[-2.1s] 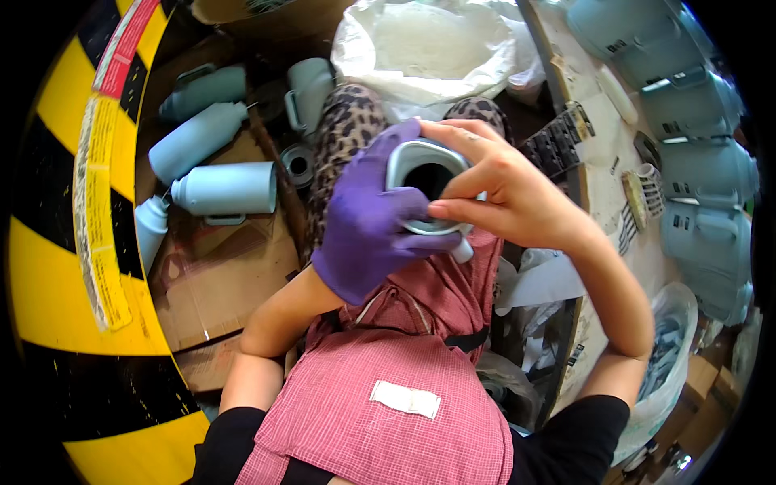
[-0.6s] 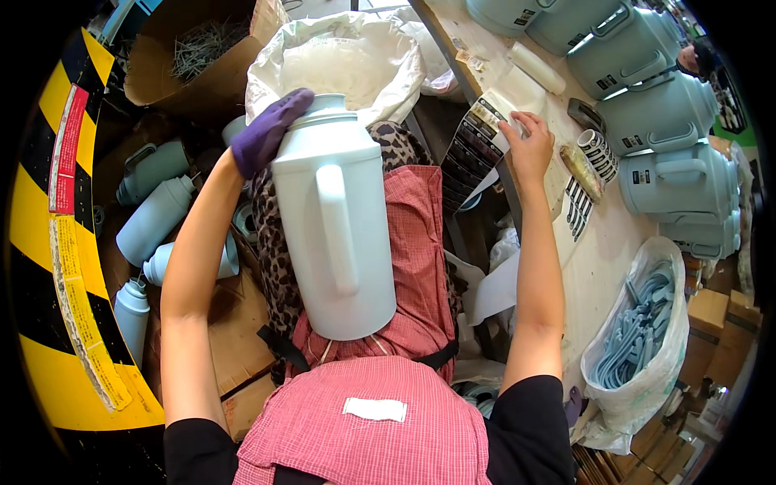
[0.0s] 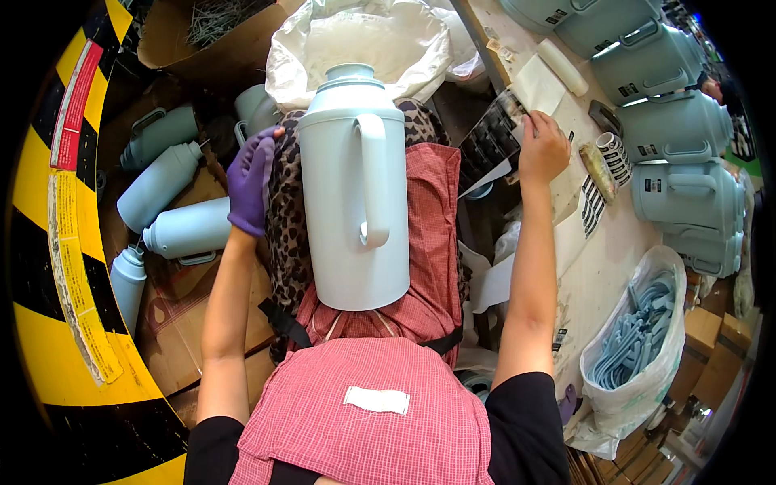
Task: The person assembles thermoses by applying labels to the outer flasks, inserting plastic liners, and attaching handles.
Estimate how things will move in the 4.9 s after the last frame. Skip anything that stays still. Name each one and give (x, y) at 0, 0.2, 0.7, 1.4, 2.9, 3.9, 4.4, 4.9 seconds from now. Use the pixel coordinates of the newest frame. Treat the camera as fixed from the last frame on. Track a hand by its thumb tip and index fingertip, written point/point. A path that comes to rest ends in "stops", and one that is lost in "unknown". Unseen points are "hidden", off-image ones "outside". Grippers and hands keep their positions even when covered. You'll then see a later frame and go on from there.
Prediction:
light blue thermos shell: (355, 194) (355, 194) (362, 192) (346, 196) (359, 199) (364, 213) stops
rectangular black label: hidden hidden (396, 285) (361, 279) hidden hidden hidden hidden
narrow black brand sticker: hidden hidden hidden hidden hidden (359, 158) (375, 158) (363, 153)
left hand: (268, 140)/(279, 128) (265, 172)/(275, 161) (373, 314)/(352, 255) (346, 307)/(354, 292) (325, 84)/(330, 66) (330, 147)/(323, 152) (351, 163)/(344, 155) (341, 152)/(326, 154)
right hand: (526, 117)/(531, 114) (526, 121)/(529, 118) (407, 271)/(411, 241) (488, 246)/(494, 236) (587, 206)/(590, 206) (379, 154)/(384, 149) (392, 156)/(395, 155) (375, 152)/(383, 154)

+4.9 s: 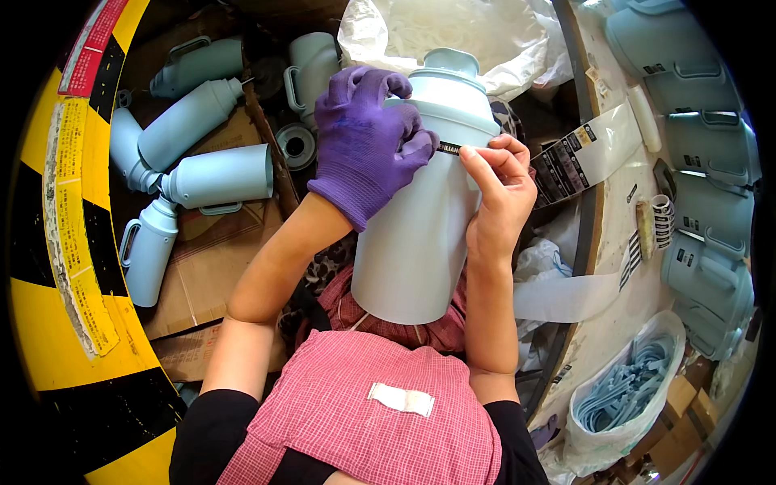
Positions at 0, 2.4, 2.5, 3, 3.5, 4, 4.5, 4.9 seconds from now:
light blue thermos shell: (421, 204) (403, 131) (401, 127) (524, 293) (479, 211) (398, 248) (369, 213) (393, 224)
narrow black brand sticker: (449, 148) (246, 149) (248, 145) (376, 219) (338, 228) (309, 237) (281, 245) hidden
round light blue base cap: hidden (592, 348) (595, 347) (612, 376) (600, 314) (467, 316) (443, 277) (468, 290)
tangled bunch of light blue handles: hidden hidden hidden hidden hidden hidden (649, 367) (641, 345)
left hand: (424, 139)/(406, 136) (267, 133)/(280, 109) (271, 134)/(277, 109) (400, 184)/(410, 171) (329, 149)/(326, 104) (205, 124)/(286, 10) (204, 156)/(216, 76) (171, 156)/(241, 29)
right hand: (463, 152)/(470, 156) (569, 355)/(590, 348) (569, 354)/(591, 347) (543, 434)/(596, 385) (622, 370)/(639, 297) (638, 332)/(640, 328) (605, 357)/(608, 354) (650, 342)/(644, 349)

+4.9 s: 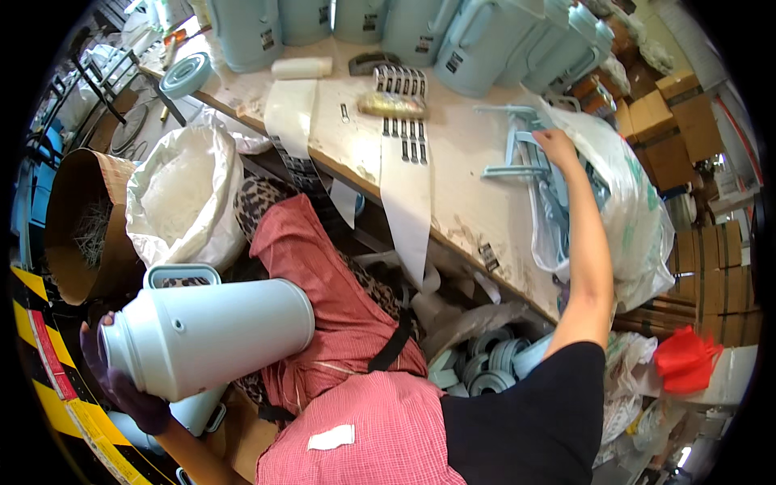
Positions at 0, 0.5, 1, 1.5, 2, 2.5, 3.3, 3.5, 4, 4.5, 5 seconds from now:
light blue thermos shell: (209, 333) (211, 332) (232, 333) (117, 418) (111, 411) (214, 439) (216, 405) (182, 256) (218, 17) (224, 12) (211, 29)
round light blue base cap: (302, 314) (296, 294) hidden hidden hidden hidden hidden (310, 348) (235, 97) hidden hidden
light blue arched carry handle: (533, 137) (564, 109) (275, 318) (153, 115) (69, 312) (111, 403) hidden (162, 253) (156, 106) (172, 37) hidden
tangled bunch of light blue handles: (515, 145) (488, 140) stops
left hand: (102, 375)/(91, 325) (129, 393)/(85, 330) (327, 357)/(317, 334) (262, 430)/(134, 401) (238, 407)/(135, 392) (199, 396)/(180, 355) (152, 363)/(145, 338) (130, 326)/(120, 301) (223, 216)/(203, 191) (281, 316)/(276, 321) (195, 332)/(184, 325)
right hand: (540, 129)/(547, 138) (617, 117)/(597, 121) (436, 318)/(423, 290) (314, 156)/(344, 90) (222, 215)/(228, 152) (253, 264)/(236, 221) (229, 182)/(194, 192) (209, 182)/(199, 203) (242, 37)/(262, 20) (219, 75)/(209, 69) (248, 204)/(229, 201)

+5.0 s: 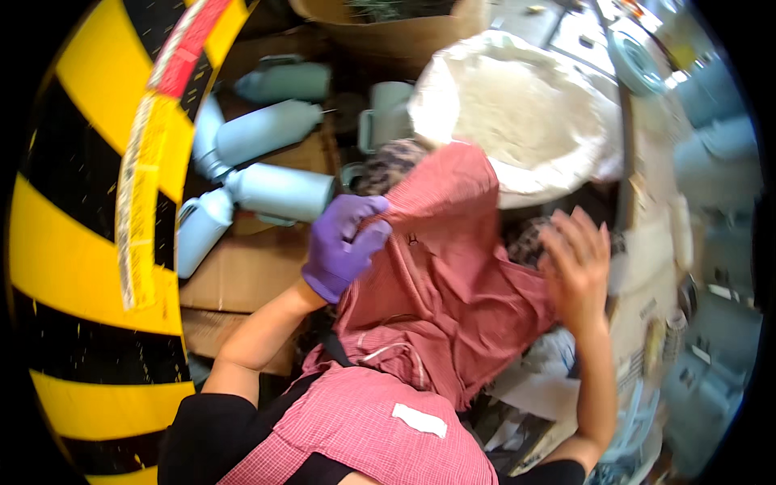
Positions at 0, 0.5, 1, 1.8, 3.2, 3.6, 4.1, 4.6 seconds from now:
light blue thermos shell: (267, 131) (253, 134) (248, 171) (420, 364) outside (285, 152) (443, 322) (425, 335)
translucent white sealing ring: hidden hidden hidden hidden hidden hidden (525, 166) (397, 376)
left hand: (381, 230)/(381, 207) (225, 146)/(206, 157) (208, 224)/(219, 212) (456, 367)/(480, 227) outside (135, 250)/(141, 153) (392, 400)/(408, 359) (387, 392)/(361, 369)
right hand: (554, 252)/(553, 230) (517, 283)/(513, 270) (512, 268)/(504, 253) (460, 430)/(526, 342) (548, 195)/(538, 178) (489, 118)/(494, 115) (548, 165)/(541, 176) (444, 363)/(447, 318)

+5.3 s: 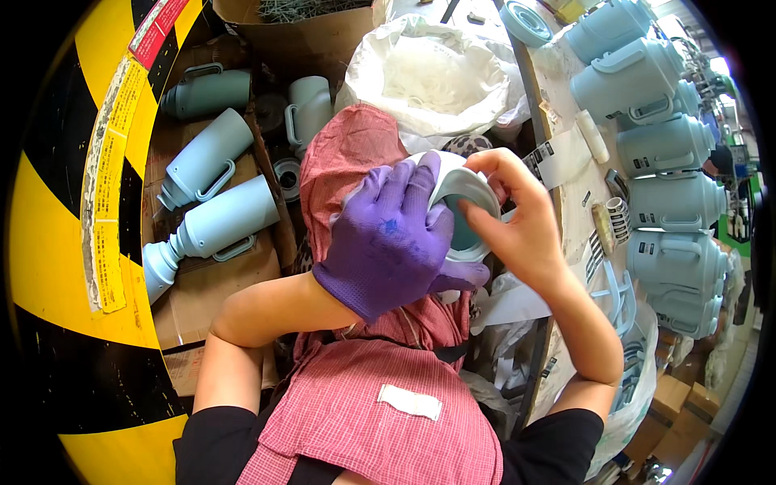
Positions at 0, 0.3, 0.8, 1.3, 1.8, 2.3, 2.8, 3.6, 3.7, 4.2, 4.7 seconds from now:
light blue thermos shell: (443, 212) (451, 215) (447, 213) (444, 219) (446, 224) (431, 151) (437, 200) (437, 200) (437, 200) (440, 190) (422, 196)
translucent white sealing ring: (467, 209) (470, 208) (459, 197) (455, 220) (463, 224) hidden hidden hidden hidden hidden hidden
rolled strip of rectangular black labels: (558, 158) (558, 158) (558, 158) (558, 158) (558, 158) (558, 158) (545, 162) (558, 193) (559, 193) (543, 185) (546, 184)
rectangular black label: hidden hidden hidden hidden hidden hidden hidden hidden hidden (574, 161) (552, 185)
left hand: (470, 264)/(439, 191) (471, 257)/(437, 199) (473, 256)/(441, 205) (462, 274)/(438, 238) (470, 280)/(448, 240) (384, 78)/(379, 80) (539, 142)/(528, 141) (545, 147)/(534, 140) (504, 102)/(507, 92) (459, 182)/(469, 154) (400, 255)/(393, 209)
right hand: (468, 208)/(470, 169) (484, 251)/(484, 235) (478, 219)/(475, 209) (483, 248)/(482, 242) (479, 251)/(476, 244) (586, 125)/(586, 113) (581, 142)/(587, 124) (585, 150)/(590, 138) (574, 163)/(581, 151) (572, 161)/(578, 157) (559, 195)/(561, 191)

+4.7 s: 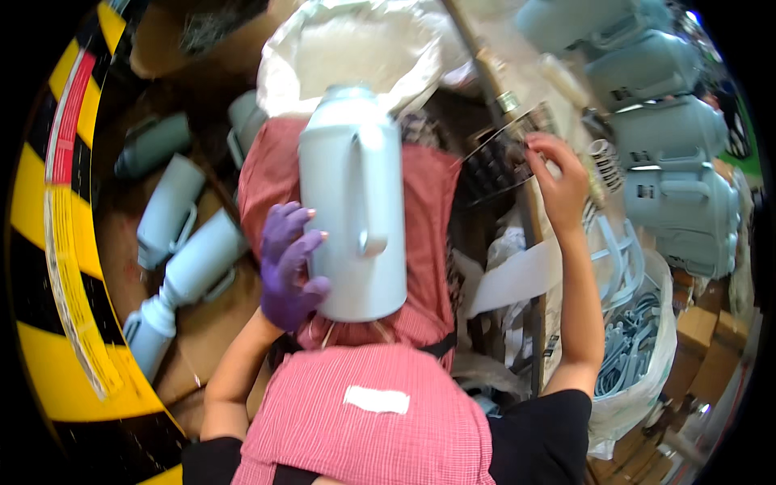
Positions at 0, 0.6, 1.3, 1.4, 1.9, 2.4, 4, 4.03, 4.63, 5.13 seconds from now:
light blue thermos shell: (353, 206) (361, 206) (346, 203) (342, 199) (347, 228) (357, 210) (356, 209) (356, 209) (356, 209) (364, 217)
rectangular black label: (519, 148) (378, 292) (355, 279) (349, 273) hidden hidden hidden hidden hidden hidden
narrow black brand sticker: hidden hidden hidden hidden hidden hidden hidden hidden (529, 245) (355, 189)
left hand: (339, 280)/(322, 230) (370, 307)/(365, 278) (292, 98)/(297, 75) (313, 81)/(323, 69) (301, 101)/(313, 93) (309, 79)/(314, 64) (249, 225)/(259, 212) (249, 225)/(259, 212) (251, 247)/(255, 228) (315, 192)/(328, 186)
right hand: (530, 158)/(531, 152) (385, 284)/(399, 257) (536, 281)/(546, 263) (546, 281)/(553, 264) (574, 216)/(581, 207) (577, 223)/(580, 220) (580, 217)/(586, 209) (580, 216)/(585, 208) (535, 245)/(542, 243) (371, 178)/(377, 172)

